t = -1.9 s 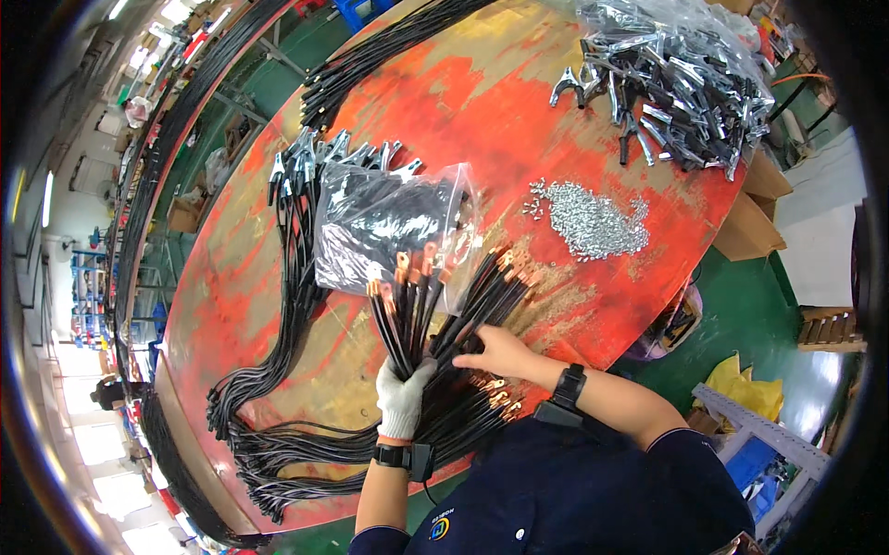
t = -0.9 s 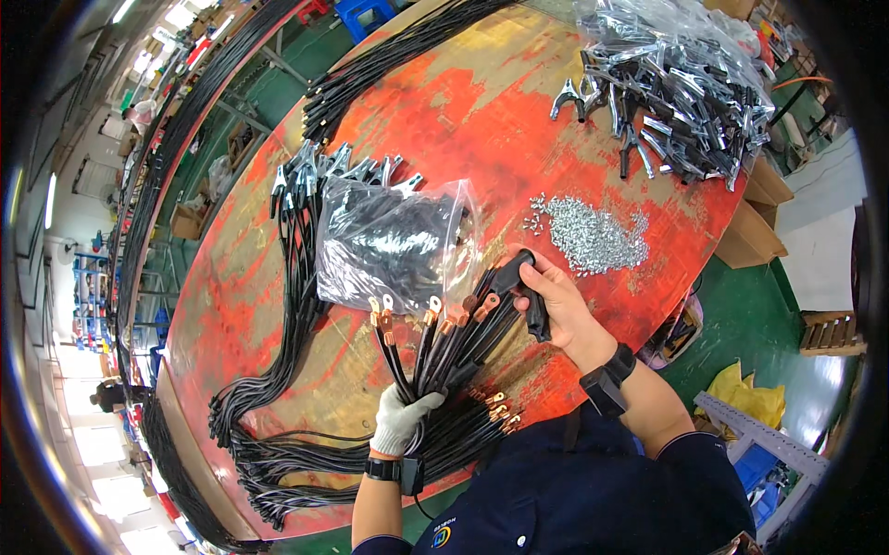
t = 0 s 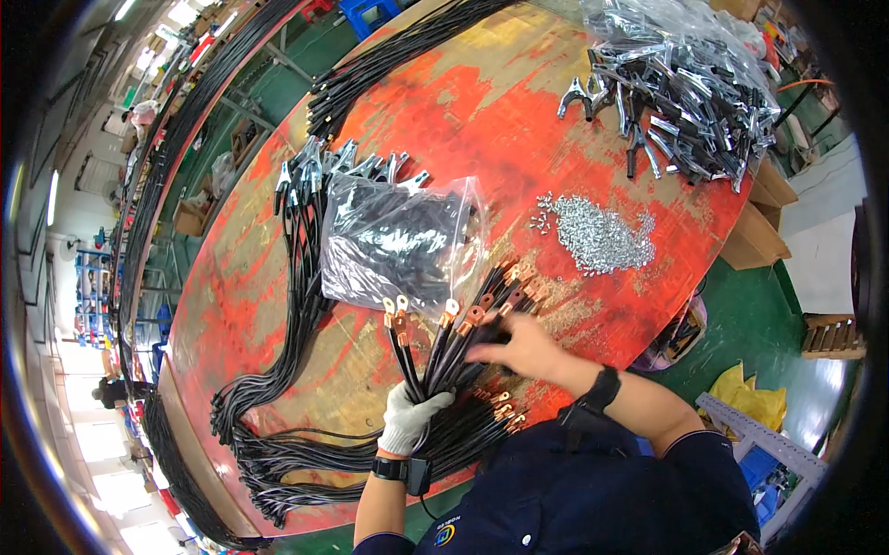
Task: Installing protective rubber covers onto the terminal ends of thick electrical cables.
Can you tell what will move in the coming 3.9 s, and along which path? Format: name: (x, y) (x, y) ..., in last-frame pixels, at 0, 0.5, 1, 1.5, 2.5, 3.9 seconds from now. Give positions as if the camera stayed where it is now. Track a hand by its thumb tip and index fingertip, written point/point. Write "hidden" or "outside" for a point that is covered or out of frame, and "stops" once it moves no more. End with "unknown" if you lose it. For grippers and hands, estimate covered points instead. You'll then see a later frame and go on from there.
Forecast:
bundle of black cables with copper lugs: (425, 388) (423, 380) (423, 384) (426, 370) (485, 319) hidden
handful of black rubber covers: (493, 334) (534, 298) (533, 290) (470, 355) hidden hidden
left hand: (450, 396)/(447, 381) (437, 385)/(436, 374) (442, 396)/(440, 385) (440, 377)/(437, 367) (458, 350)/(454, 331) (462, 320)/(463, 309)
right hand: (470, 358)/(475, 339) (523, 272)/(518, 244) (528, 255)/(539, 218) (466, 367)/(469, 318) (496, 263)/(495, 249) (447, 348)/(455, 344)

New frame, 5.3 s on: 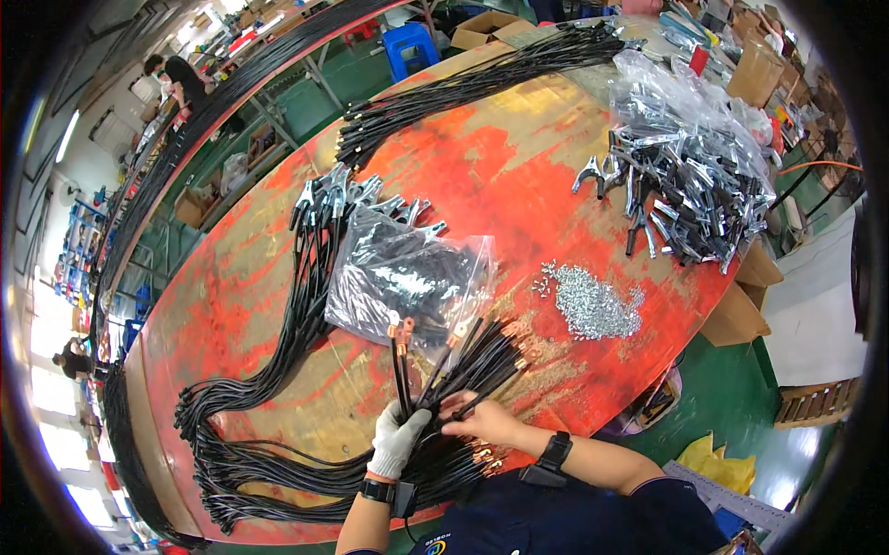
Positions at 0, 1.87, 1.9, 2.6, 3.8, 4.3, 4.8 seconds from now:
bundle of black cables with copper lugs: (421, 402) (425, 408) (423, 409) (425, 409) (423, 411) (468, 380) (456, 391)
handful of black rubber covers: hidden (469, 259) (467, 260) (502, 276) (537, 356) (515, 352) (520, 357)
left hand: (428, 414)/(423, 404) (433, 419)/(426, 412) (432, 420)/(425, 413) (430, 417)/(424, 408) (429, 431)/(428, 422) (441, 402)/(438, 386) (461, 370)/(456, 356)
right hand: (447, 429)/(446, 404) (460, 264)/(467, 245) (459, 263)/(466, 244) (482, 278)/(480, 267) (534, 329)/(530, 318) (499, 361)/(497, 338) (463, 403)/(458, 383)

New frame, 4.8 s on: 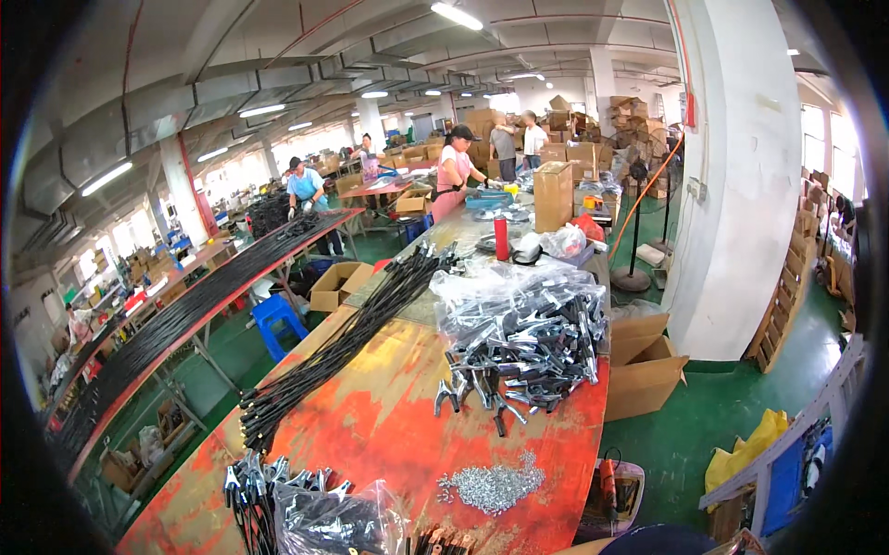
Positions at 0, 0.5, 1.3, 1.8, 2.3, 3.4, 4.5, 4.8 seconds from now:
handful of black rubber covers: (449, 552) (457, 553) (423, 552) (428, 551) (434, 549) outside (424, 537) outside
right hand: outside outside (409, 544)/(401, 537) outside (426, 551)/(414, 542) outside (421, 538)/(422, 525) outside

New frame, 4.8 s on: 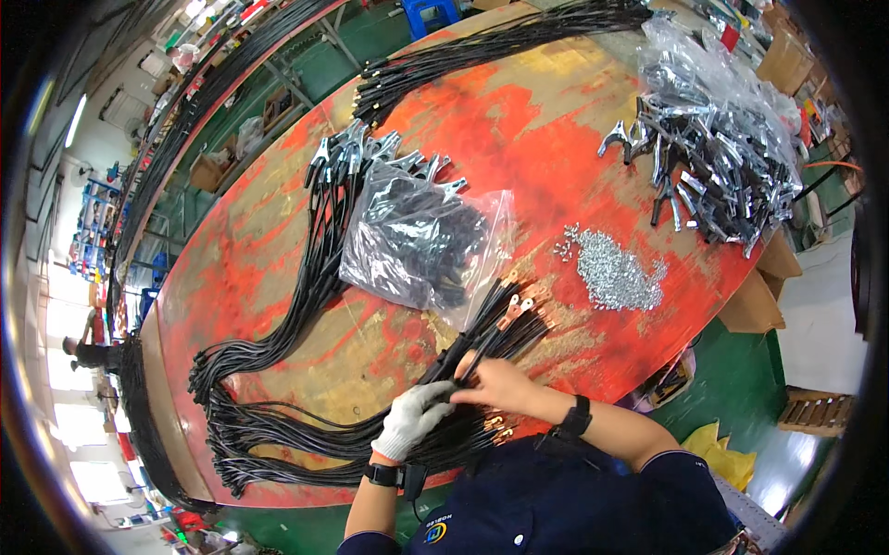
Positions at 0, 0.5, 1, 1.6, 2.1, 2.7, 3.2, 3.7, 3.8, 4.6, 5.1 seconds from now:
clear plastic bag of black rubber covers: (424, 246) (418, 248) (410, 241) (370, 314) (326, 406) (314, 396) (336, 393) (312, 395) (313, 391) (309, 393) (310, 402)
bundle of black cables with copper lugs: (444, 375) (434, 395) stops
left hand: (448, 408)/(446, 385) (434, 318)/(441, 318) (378, 286)/(388, 279) (318, 357)/(327, 350) (314, 449)/(321, 444) (313, 428)/(323, 427) (349, 491)/(342, 482) (353, 450)/(313, 409) (351, 445)/(311, 405) (350, 463)/(326, 432) (370, 492)/(349, 461)
right hand: (459, 398)/(467, 377) (504, 394)/(501, 378) (534, 387)/(530, 378) (413, 343)/(414, 285) (345, 375)/(325, 366) (359, 412)/(353, 406) (382, 401)/(376, 390) (375, 416)/(356, 378) (374, 414)/(351, 372) (385, 422)/(378, 414) (347, 422)/(351, 412)

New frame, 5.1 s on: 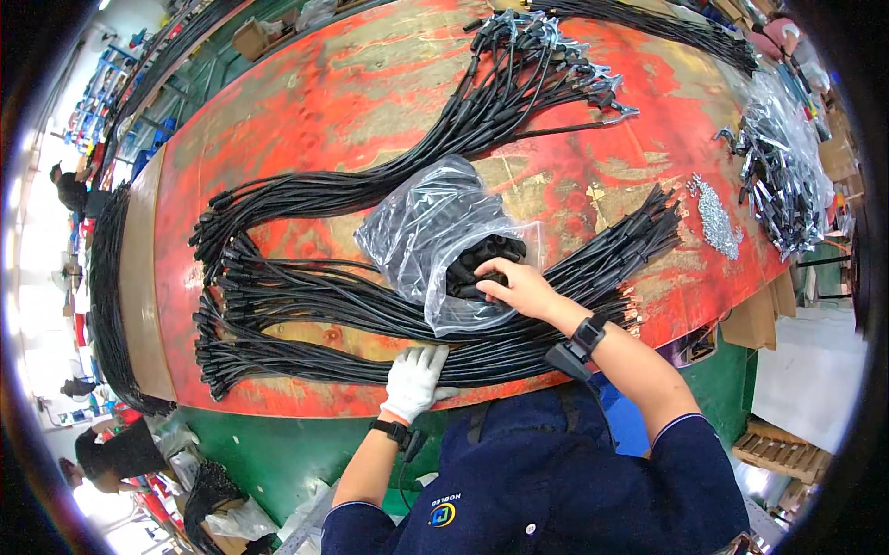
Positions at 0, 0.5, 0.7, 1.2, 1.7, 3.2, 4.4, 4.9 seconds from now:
handful of black rubber covers: (489, 280) (486, 288) (528, 263) (526, 258) (522, 279) hidden (521, 276) (508, 271)
left hand: (456, 393)/(443, 346) (457, 390)/(446, 347) (457, 391)/(446, 347) (457, 390)/(446, 351) (455, 391)/(440, 358) (503, 323)/(496, 276) (456, 380)/(443, 343) (458, 383)/(445, 344)
right hand: (484, 286)/(484, 276) (497, 295)/(490, 275) (512, 265)/(521, 261) (508, 253)/(514, 238) (516, 294)/(511, 283) (493, 299)/(488, 285) (521, 286)/(519, 272) (513, 274)/(507, 271)

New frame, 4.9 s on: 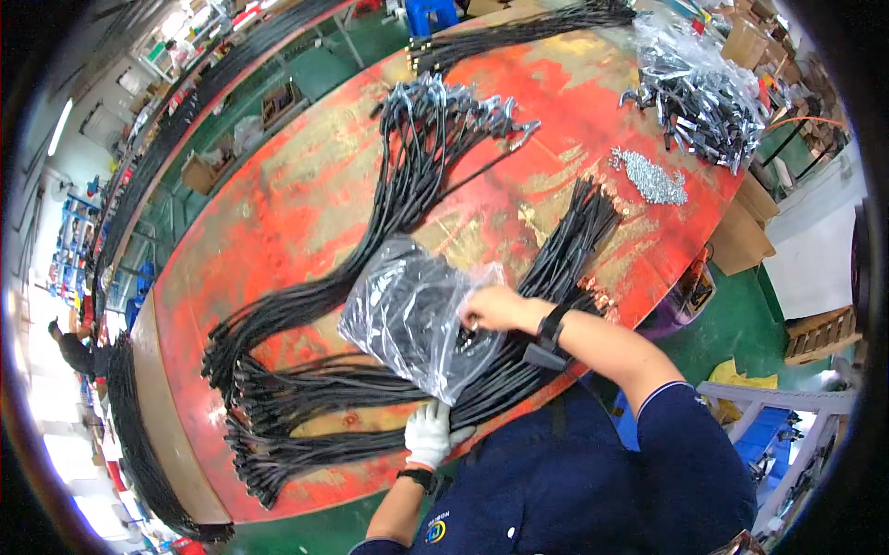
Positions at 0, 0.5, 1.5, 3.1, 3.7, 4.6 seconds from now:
bundle of black cables with copper lugs: (493, 391) (493, 391) (525, 364) (527, 360) (519, 357) (509, 359)
handful of black rubber covers: (469, 322) (516, 336) (609, 363) (562, 396) (545, 389) (628, 339)
left hand: (470, 432)/(445, 403) (477, 391)/(455, 355) (511, 389)/(494, 354) (521, 382)/(510, 348) (522, 379)/(511, 350) (506, 385)/(506, 371)
right hand: (474, 323)/(469, 322) (457, 343)/(451, 329) (591, 370)/(596, 357) (552, 385)/(549, 371) (533, 386)/(532, 374) (626, 318)/(624, 305)

